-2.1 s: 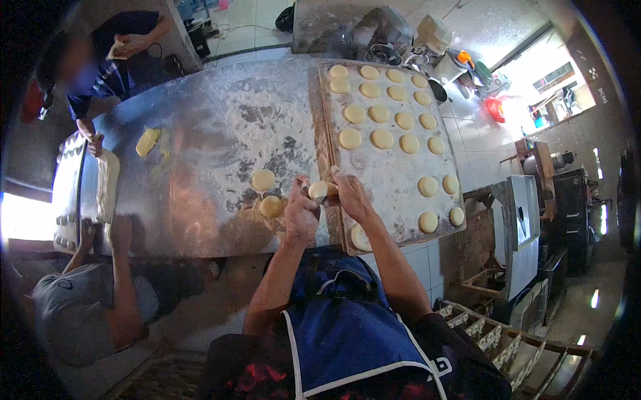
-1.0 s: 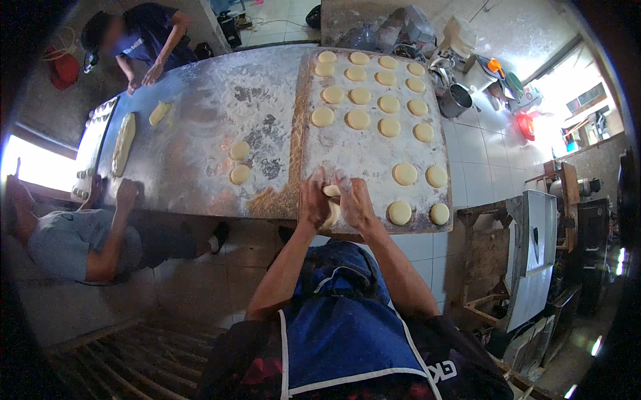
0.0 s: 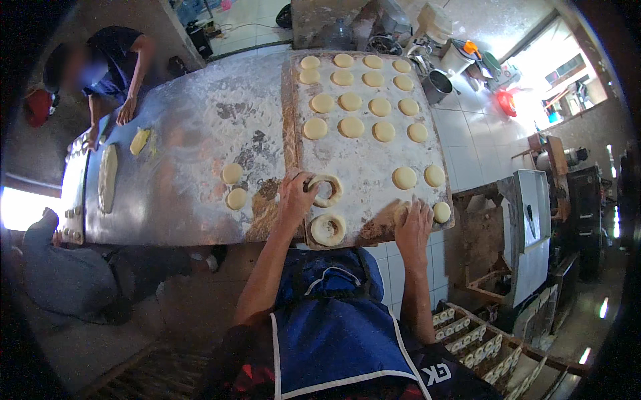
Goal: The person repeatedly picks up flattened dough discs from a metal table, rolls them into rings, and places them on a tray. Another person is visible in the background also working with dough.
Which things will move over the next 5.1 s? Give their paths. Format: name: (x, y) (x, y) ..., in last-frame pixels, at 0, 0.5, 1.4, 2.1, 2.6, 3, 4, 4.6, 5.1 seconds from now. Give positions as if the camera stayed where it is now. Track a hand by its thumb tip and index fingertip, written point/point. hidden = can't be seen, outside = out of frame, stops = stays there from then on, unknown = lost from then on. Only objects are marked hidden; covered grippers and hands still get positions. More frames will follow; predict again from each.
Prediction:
pale dough piece: (405, 213) (383, 211) (258, 173) (292, 183) (331, 211) (360, 229) (378, 228) stops
pale dough piece: (404, 178) (404, 178) (404, 178) (404, 178) (404, 178) (404, 178) (404, 178) (404, 185) (264, 194)
left hand: (319, 187)/(312, 178) (219, 204)/(218, 199) (259, 179)/(259, 171) (275, 179)/(277, 167) (317, 197)/(322, 188) (346, 207)/(348, 215) (368, 210)/(361, 202) (255, 216)/(251, 208) (231, 209)/(229, 203)
right hand: (400, 212)/(412, 199) (389, 209)/(394, 203) (270, 180)/(278, 162) (311, 167)/(311, 167) (333, 196)/(337, 217) (366, 210)/(362, 229) (391, 227)/(403, 211) (406, 188)/(412, 180) (271, 192)/(277, 183)

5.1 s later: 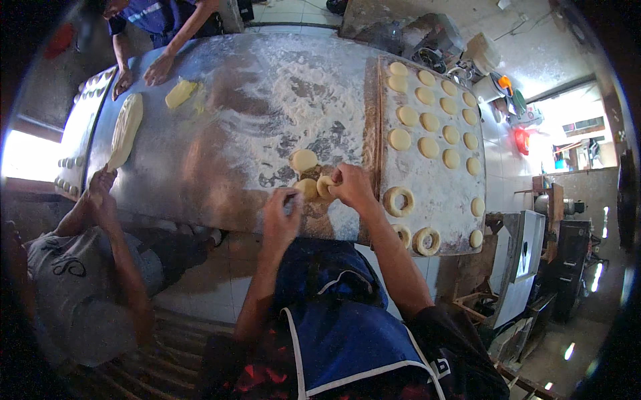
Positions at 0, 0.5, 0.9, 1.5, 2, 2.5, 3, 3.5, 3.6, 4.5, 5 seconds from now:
pale dough piece: (327, 187) (346, 191) (378, 199) (420, 217) (435, 227) (435, 204) (430, 207) stops
pale dough piece: (476, 238) (476, 238) (476, 238) (476, 238) (476, 238) (476, 238) (471, 237) (453, 224) (417, 201) (344, 187) (384, 194)
left hand: (299, 198)/(296, 191) (346, 192)/(343, 183) (378, 205)/(372, 187) (405, 194)/(406, 204) (427, 204)/(421, 209) (420, 185)/(415, 180) (424, 199)/(422, 186) (231, 215)/(227, 212) (228, 217)/(225, 214) (340, 191)/(337, 181) (372, 196)/(368, 179)
right hand: (332, 185)/(341, 178) (348, 197)/(365, 180) (398, 180)/(381, 185) (428, 201)/(414, 219) (443, 218)/(430, 228) (439, 214)/(443, 204) (470, 237)/(475, 236) (455, 227)/(461, 223) (420, 208)/(426, 199) (346, 191)/(360, 176) (396, 181)/(387, 181)

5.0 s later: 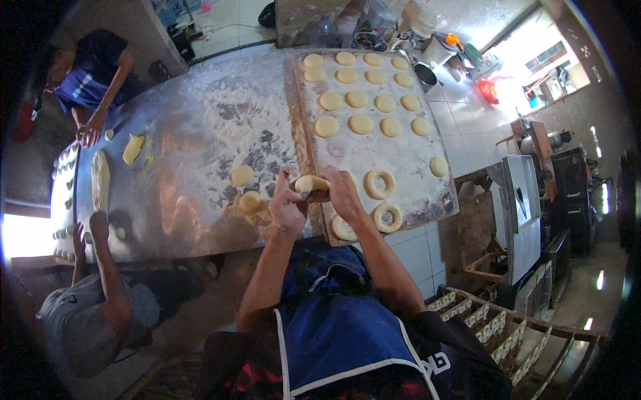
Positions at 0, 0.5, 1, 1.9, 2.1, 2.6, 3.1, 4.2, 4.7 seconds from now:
pale dough piece: (311, 184) (368, 204) (410, 209) (421, 208) stops
pale dough piece: (439, 167) (439, 167) (439, 167) (439, 167) (438, 165) (431, 178) (273, 210) (317, 188) (388, 193)
left hand: (301, 190)/(293, 175) (351, 181)/(354, 187) (399, 190)/(396, 200) (416, 186)/(407, 182) (415, 200)/(410, 190) (249, 221)/(245, 215) (249, 221)/(245, 214) (311, 195)/(303, 178) (372, 173)/(374, 182)
right hand: (322, 168)/(318, 171) (373, 185)/(364, 207) (419, 196)/(408, 214) (431, 209)/(444, 196) (441, 176)/(448, 165) (429, 179)/(435, 170) (279, 205)/(278, 195) (333, 168)/(328, 183) (390, 174)/(379, 192)

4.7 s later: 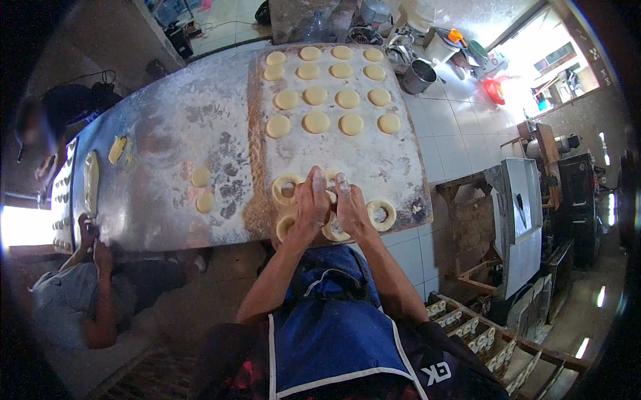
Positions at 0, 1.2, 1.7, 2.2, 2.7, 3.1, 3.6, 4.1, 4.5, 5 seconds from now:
pale dough piece: (332, 198) (378, 179) stops
pale dough piece: (389, 123) (389, 123) (390, 128) (229, 160) (222, 173) (233, 178) (288, 172) (365, 197) (398, 206) (418, 209)
left hand: (317, 176)/(321, 185) (365, 159)/(357, 155) (297, 183)/(291, 174) (183, 214)/(182, 211) (219, 175)/(222, 171) (232, 180)/(231, 162) (270, 152)/(283, 158) (359, 174)/(358, 187) (396, 186)/(393, 192) (414, 186)/(407, 182)
right hand: (335, 177)/(327, 196) (390, 178)/(403, 162) (389, 131)/(392, 124) (234, 154)/(234, 146) (230, 179)/(237, 160) (238, 170)/(243, 159) (298, 154)/(302, 172) (382, 181)/(365, 201) (413, 196)/(397, 209) (421, 213)/(425, 212)

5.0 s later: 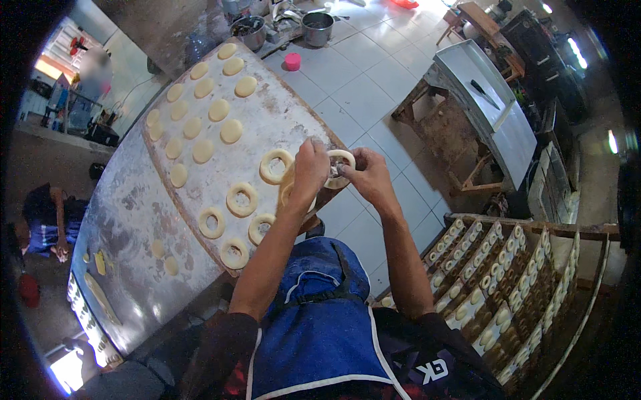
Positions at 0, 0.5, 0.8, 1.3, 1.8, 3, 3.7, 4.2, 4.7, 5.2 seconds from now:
pale dough piece: (171, 266) (171, 266) (172, 264) (177, 257) (174, 260) (251, 187) (306, 153) (311, 134) (308, 137) (305, 141)
pale dough disc: (203, 150) (203, 150) (203, 150) (203, 150) (203, 150) (203, 150) (203, 150) (203, 150) (203, 150) (202, 165)
left hand: (320, 147)/(314, 147) (303, 163)/(300, 157) (179, 263)/(173, 260) (174, 260)/(169, 254) (167, 261)/(164, 249) (227, 171)/(247, 180) (283, 129)/(295, 143) (288, 113)/(290, 123) (264, 139)/(258, 138) (199, 173)/(185, 169)
right hand: (342, 170)/(349, 165) (347, 168)/(354, 150) (336, 165)/(343, 145) (176, 265)/(176, 253) (174, 266)/(163, 245) (247, 167)/(258, 186) (301, 139)/(312, 158) (318, 138)/(324, 128) (281, 120)/(278, 105) (225, 143)/(230, 128)

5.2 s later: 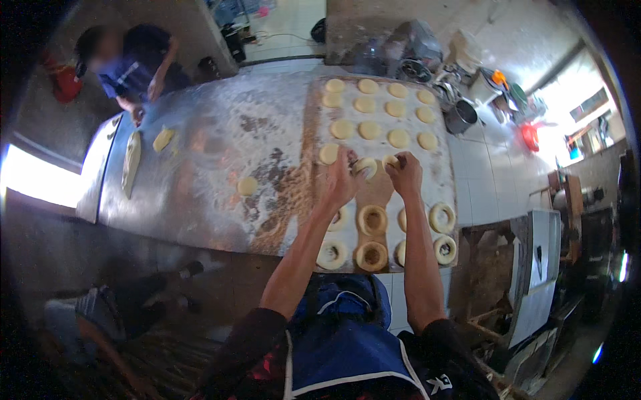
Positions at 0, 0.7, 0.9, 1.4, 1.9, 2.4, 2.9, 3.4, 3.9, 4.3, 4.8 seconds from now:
pale dough piece: (391, 163) (267, 194) (271, 193) (299, 188) (357, 189) (408, 198) (440, 193) (438, 182) stops
pale dough disc: (366, 168) (271, 201) (249, 210) (249, 210) (249, 210) (249, 210) (249, 210) (249, 210) (249, 210) (249, 210) hidden
pale dough piece: (330, 154) (330, 154) (330, 154) (330, 154) (330, 154) (330, 154) (330, 154) (330, 154) (329, 155) (260, 159) (253, 175)
left hand: (355, 170)/(346, 157) (267, 199)/(264, 192) (274, 194)/(275, 189) (280, 178)/(283, 174) (344, 173)/(353, 183) (403, 181)/(400, 177) (433, 173)/(427, 182) (436, 178)/(433, 169) (244, 217)/(242, 215) (214, 230)/(213, 226) (262, 175)/(265, 171)
right hand: (385, 166)/(396, 158) (275, 199)/(283, 185) (276, 199)/(284, 177) (331, 166)/(311, 180) (368, 173)/(361, 193) (415, 184)/(406, 193) (449, 191)/(446, 196) (444, 195)/(453, 185) (329, 159)/(340, 152) (269, 157)/(274, 147) (266, 174)/(277, 152)

